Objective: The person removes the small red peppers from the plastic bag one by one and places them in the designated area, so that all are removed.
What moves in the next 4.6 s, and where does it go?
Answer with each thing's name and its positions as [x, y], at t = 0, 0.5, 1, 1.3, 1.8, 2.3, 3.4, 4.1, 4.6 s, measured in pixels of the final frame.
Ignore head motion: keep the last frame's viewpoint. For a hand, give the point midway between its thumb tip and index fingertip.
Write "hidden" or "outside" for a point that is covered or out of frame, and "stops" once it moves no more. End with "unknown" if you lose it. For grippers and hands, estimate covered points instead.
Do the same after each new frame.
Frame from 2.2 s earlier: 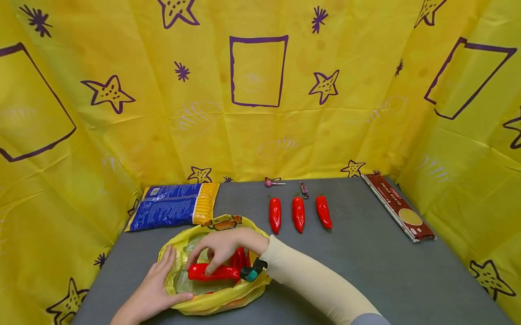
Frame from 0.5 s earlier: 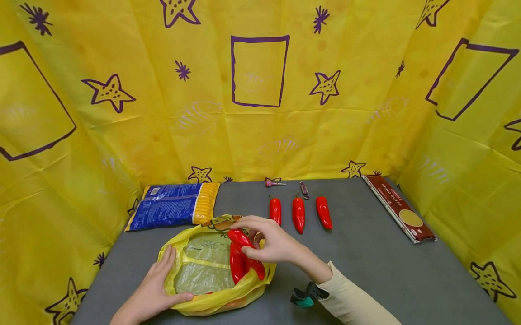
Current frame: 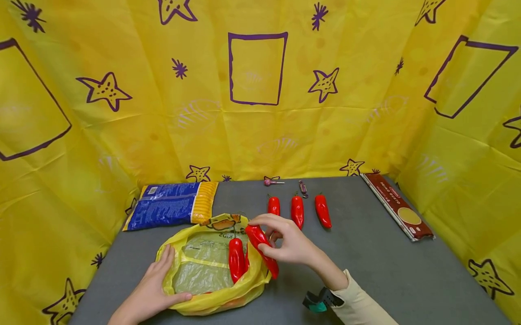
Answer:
small red pepper: [263, 250] [287, 226] [326, 211] [341, 210] [346, 214] [345, 211] stops
right hand: [250, 237] [279, 211] [322, 197] [339, 196] [345, 202] [348, 200] [347, 203] [344, 182] [307, 189]

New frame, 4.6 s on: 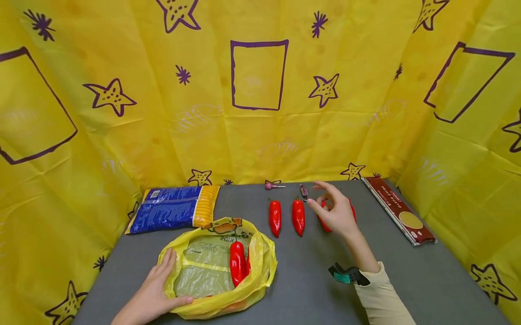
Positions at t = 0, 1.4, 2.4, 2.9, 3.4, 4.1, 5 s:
right hand: [308, 193] [198, 225] [182, 286] [182, 295] [181, 305] [184, 297] [189, 296]

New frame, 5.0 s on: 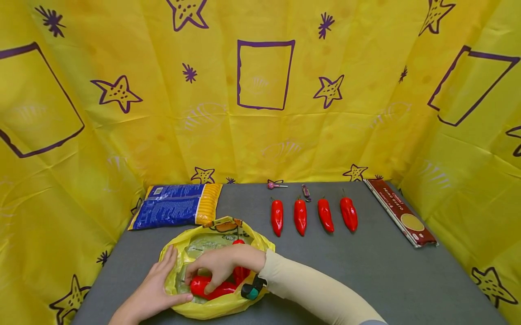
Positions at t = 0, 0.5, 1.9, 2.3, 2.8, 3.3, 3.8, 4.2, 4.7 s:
small red pepper: [212, 288] [211, 281] [277, 243] [292, 251] stops
right hand: [191, 293] [187, 282] [268, 227] [285, 235] [286, 240] [285, 238] [287, 237] [291, 232] [268, 222]

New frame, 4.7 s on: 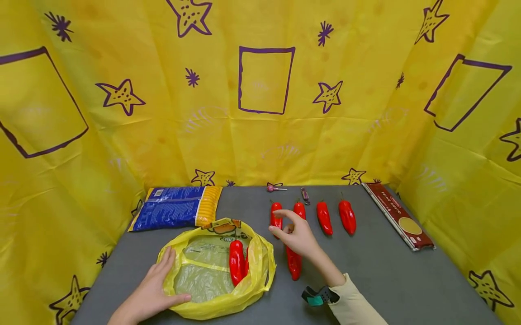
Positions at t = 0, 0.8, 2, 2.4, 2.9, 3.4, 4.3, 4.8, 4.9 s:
small red pepper: [237, 262] [237, 262] [234, 265] [229, 267] [228, 264] [225, 257] [264, 247] [303, 248] [309, 249]
right hand: [267, 223] [226, 221] [225, 253] [219, 258] [217, 253] [214, 243] [256, 231] [296, 234] [303, 235]

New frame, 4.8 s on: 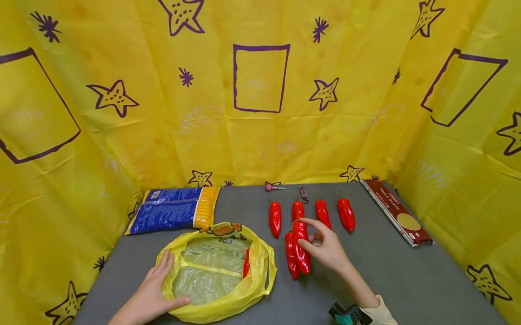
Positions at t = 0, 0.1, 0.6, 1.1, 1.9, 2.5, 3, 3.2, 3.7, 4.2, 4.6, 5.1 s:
small red pepper: [302, 247] [309, 248] [324, 253] [318, 258] [318, 253] stops
right hand: [295, 233] [302, 234] [319, 238] [313, 244] [314, 241] [314, 239] [315, 240] [316, 239] [317, 234] [288, 221] [249, 221] [218, 227]

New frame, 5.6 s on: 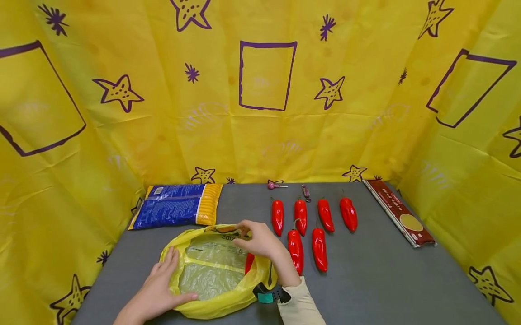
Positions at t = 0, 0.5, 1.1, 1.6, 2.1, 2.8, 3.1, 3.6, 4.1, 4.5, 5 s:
small red pepper: [249, 262] [249, 261] [227, 258] [221, 255] [214, 262] [210, 271] [209, 272] [216, 270] [222, 268] [224, 265] [228, 262]
right hand: [230, 238] [237, 245] [230, 247] [226, 246] [213, 247] [207, 258] [203, 257] [208, 259] [212, 256] [214, 253] [218, 246]

